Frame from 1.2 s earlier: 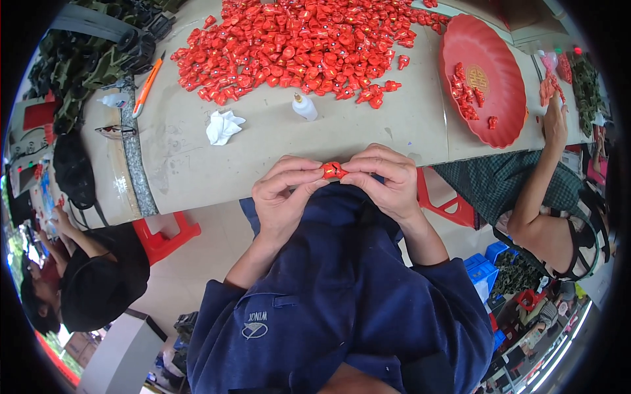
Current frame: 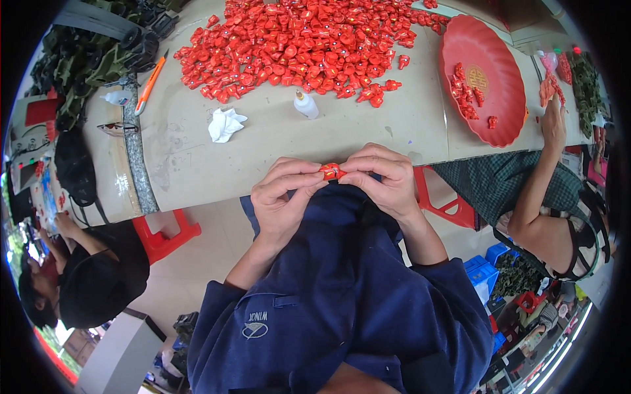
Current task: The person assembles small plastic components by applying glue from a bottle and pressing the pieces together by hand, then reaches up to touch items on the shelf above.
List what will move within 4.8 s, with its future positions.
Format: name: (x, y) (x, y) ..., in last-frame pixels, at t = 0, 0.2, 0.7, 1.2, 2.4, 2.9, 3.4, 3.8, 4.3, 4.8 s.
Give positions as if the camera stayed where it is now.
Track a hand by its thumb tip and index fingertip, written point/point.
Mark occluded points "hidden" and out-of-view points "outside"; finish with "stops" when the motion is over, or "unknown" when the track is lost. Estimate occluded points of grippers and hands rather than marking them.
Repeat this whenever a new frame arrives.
small red plastic component: (331, 171) (337, 171) (487, 121) hidden hidden hidden hidden hidden hidden hidden
left hand: (322, 183)/(321, 176) (326, 183)/(325, 171) (288, 158)/(287, 148) (199, 142)/(194, 133) (173, 191)/(151, 168) (186, 188)/(165, 168) (186, 191)/(162, 169) (187, 195)/(164, 170) (193, 163)/(174, 144) (182, 163)/(163, 145)
right hand: (343, 178)/(344, 167) (351, 179)/(352, 168) (487, 130)/(490, 128) (422, 126)/(424, 122) (55, 171)/(68, 156) (24, 149)/(36, 130) unknown

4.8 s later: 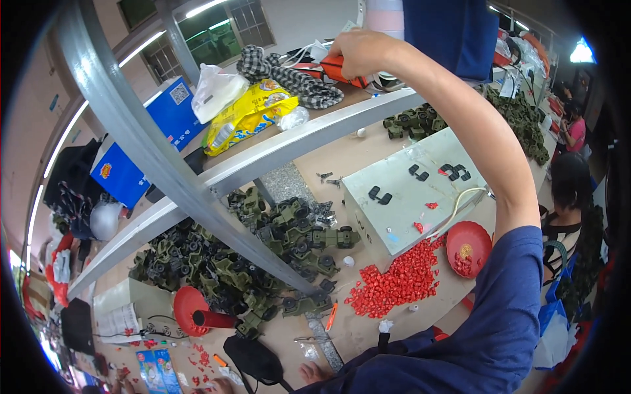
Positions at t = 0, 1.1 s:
stack of blue and white booklets: (347, 35) (344, 52)
left hand: (325, 355)/(309, 347) (329, 369)/(314, 358)
right hand: (353, 78)/(336, 61) (396, 73)/(381, 66)

